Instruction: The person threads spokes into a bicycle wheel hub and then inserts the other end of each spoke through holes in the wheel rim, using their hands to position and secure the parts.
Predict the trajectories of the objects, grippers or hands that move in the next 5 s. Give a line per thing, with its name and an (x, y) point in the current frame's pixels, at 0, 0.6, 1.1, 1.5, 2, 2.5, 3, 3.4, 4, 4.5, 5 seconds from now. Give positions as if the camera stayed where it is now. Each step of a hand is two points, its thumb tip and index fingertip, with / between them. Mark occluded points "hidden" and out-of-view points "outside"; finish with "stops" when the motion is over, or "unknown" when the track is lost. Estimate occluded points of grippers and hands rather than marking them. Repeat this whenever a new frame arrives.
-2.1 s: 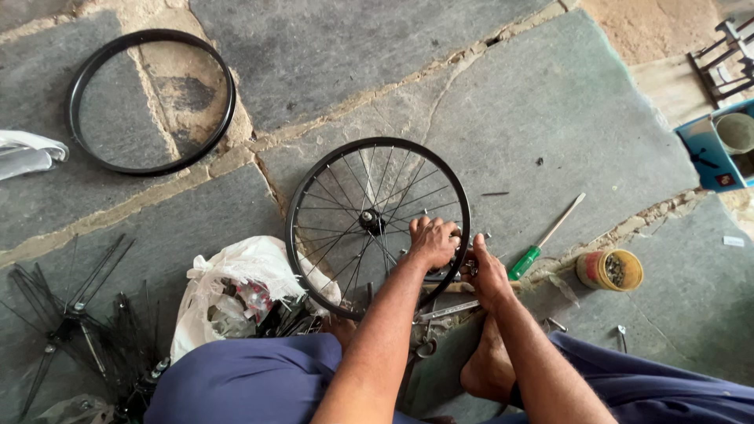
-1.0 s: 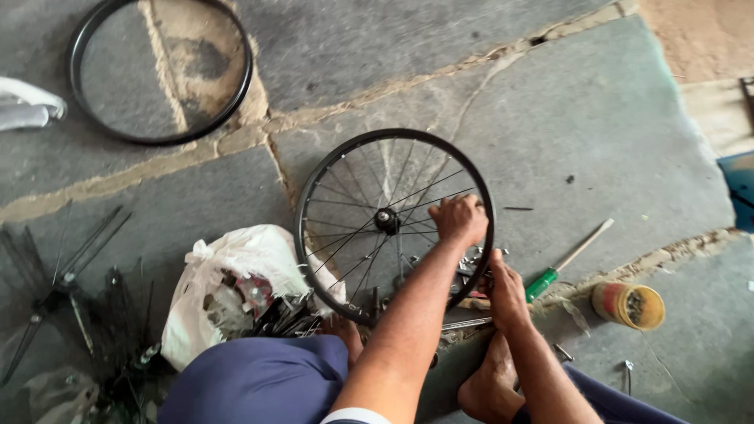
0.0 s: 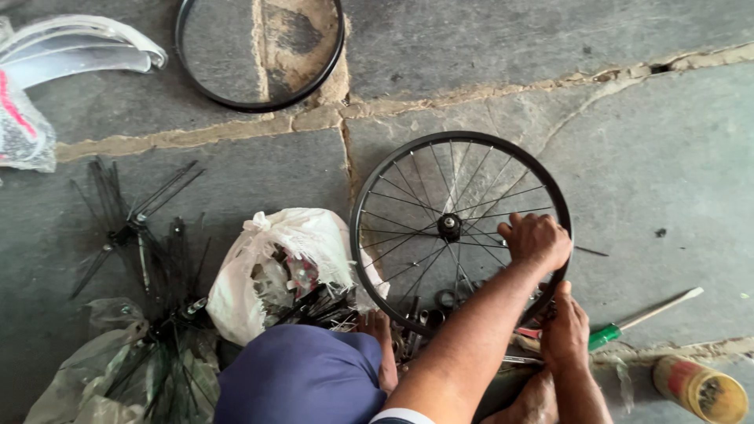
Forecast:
black spoked bicycle wheel: (458, 233) (460, 234) (463, 222) (464, 227) (460, 231) (472, 224) (479, 224) (485, 224) (478, 215) (471, 209) (471, 208)
left hand: (560, 233)/(549, 240) (559, 224)/(550, 231) (485, 242)/(467, 238) (468, 247)/(457, 251) (475, 260)/(477, 263) (478, 252)/(484, 260) (489, 252)/(496, 257) (492, 272)/(480, 268) (532, 286)/(517, 282) (538, 273)/(519, 274) (537, 271)/(521, 278)
right hand: (568, 285)/(546, 299) (556, 288)/(543, 289) (528, 289)/(518, 298) (526, 297)/(518, 305) (511, 301)/(511, 309) (506, 303)/(507, 310) (507, 304)/(508, 313) (536, 298)/(520, 314) (541, 320)/(531, 309) (561, 306)/(558, 301) (548, 298)/(551, 294)

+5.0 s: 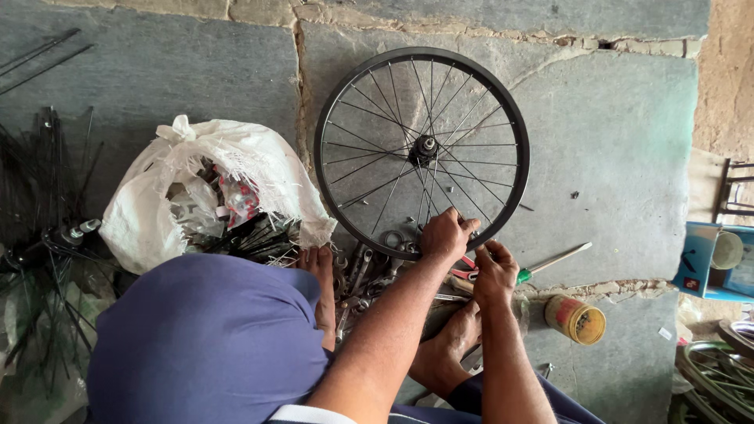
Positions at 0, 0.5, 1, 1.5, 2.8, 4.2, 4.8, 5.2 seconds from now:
black spoked bicycle wheel: (422, 153) (421, 155) (423, 157) (421, 156) (430, 153) (440, 156) (447, 159) (438, 159)
left hand: (479, 221)/(461, 227) (479, 222)/(461, 227) (481, 224)/(463, 231) (480, 223)/(459, 229) (482, 228)/(473, 229) (483, 230)/(470, 231) (496, 212)/(488, 199) (466, 230)/(446, 231)

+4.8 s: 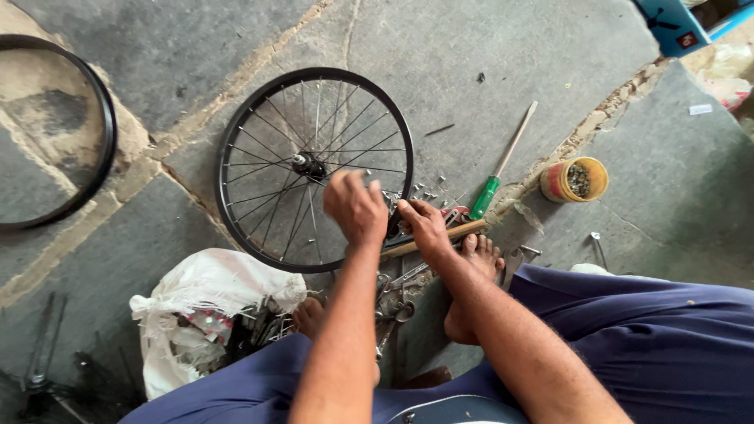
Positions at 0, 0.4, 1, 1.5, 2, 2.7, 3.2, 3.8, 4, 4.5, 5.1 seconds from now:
black spoked bicycle wheel: (315, 168) (312, 173) (297, 176) (303, 168) stops
left hand: (373, 180)/(361, 174) (383, 204)/(374, 214) (379, 199)/(373, 200) (384, 187)/(376, 189) (383, 188)/(378, 189) (386, 190)/(382, 189) (385, 189)/(382, 187) (388, 187)/(383, 187) (384, 188)/(381, 187) (385, 189)/(381, 188) (392, 190)/(380, 187)
right hand: (401, 203)/(397, 210) (396, 203)/(394, 209) (418, 204)/(415, 197) (411, 196)/(413, 195) (413, 191)/(410, 193) (416, 199)/(415, 192) (409, 200)/(414, 193) (409, 196)/(415, 190) (405, 202)/(409, 194) stops

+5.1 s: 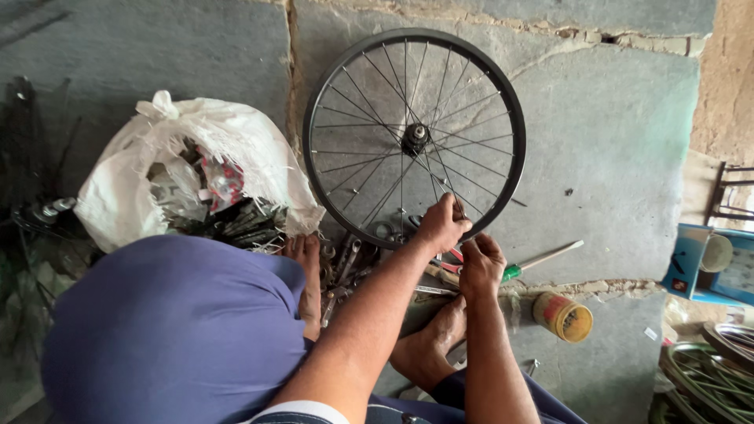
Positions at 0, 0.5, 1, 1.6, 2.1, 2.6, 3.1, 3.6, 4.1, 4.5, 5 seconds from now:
left hand: (470, 223)/(459, 211) (473, 223)/(455, 204) (467, 238)/(478, 227) (467, 238)/(478, 220) (467, 238)/(477, 218) (458, 226)/(476, 219) (456, 225)/(451, 227) (462, 223)/(459, 221) (469, 210)/(456, 208) (427, 176)/(419, 179) (428, 167)/(418, 171)
right hand: (467, 240)/(471, 232) (468, 242)/(472, 234) (468, 241)/(468, 234) (465, 240)/(470, 232) (464, 238)/(470, 231) (468, 246)/(469, 238) (463, 247)/(463, 240) (460, 239)/(456, 233) (460, 235)/(456, 229) stops

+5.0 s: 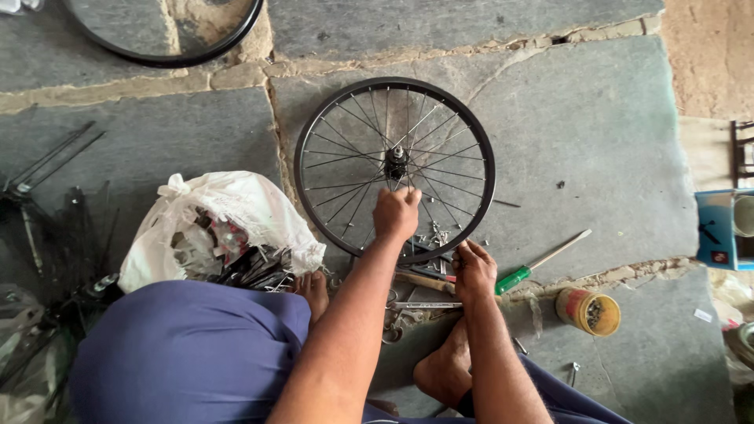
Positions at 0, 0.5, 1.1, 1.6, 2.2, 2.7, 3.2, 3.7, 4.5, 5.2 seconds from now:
left hand: (416, 192)/(410, 197) (430, 232)/(401, 204) (427, 237)/(420, 237) (446, 220)/(434, 223) (443, 221)/(432, 224) (444, 222)/(432, 224) (444, 227)/(446, 226) (446, 235)/(442, 236) (442, 237)/(443, 237) (443, 231)/(447, 229)

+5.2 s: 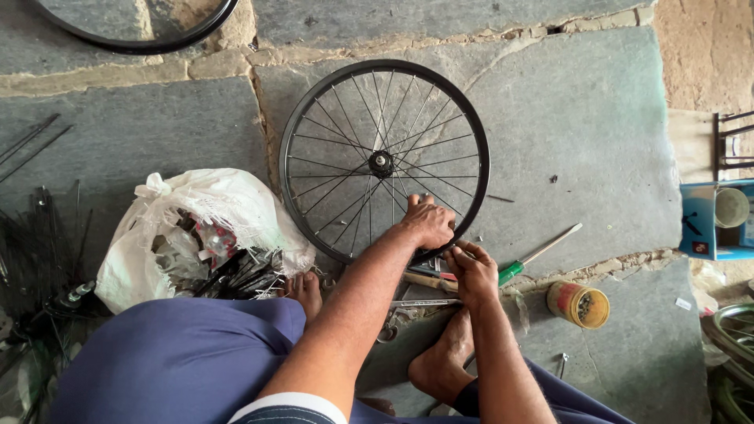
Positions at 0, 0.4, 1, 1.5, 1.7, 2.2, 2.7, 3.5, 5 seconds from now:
left hand: (441, 234)/(443, 231) (444, 233)/(444, 231) (450, 228)/(443, 230) (450, 227)/(444, 230) (450, 226)/(444, 229) (424, 229)/(412, 226) (428, 237)/(418, 230) (436, 227)/(430, 222) (443, 230)/(426, 219)
right hand: (460, 249)/(457, 243) (456, 247)/(453, 239) (456, 247)/(455, 240) (456, 247)/(454, 238) (456, 248)/(454, 239) (454, 247)/(453, 241) (459, 245)/(457, 249) (441, 250)/(443, 243) (440, 245)/(443, 240)

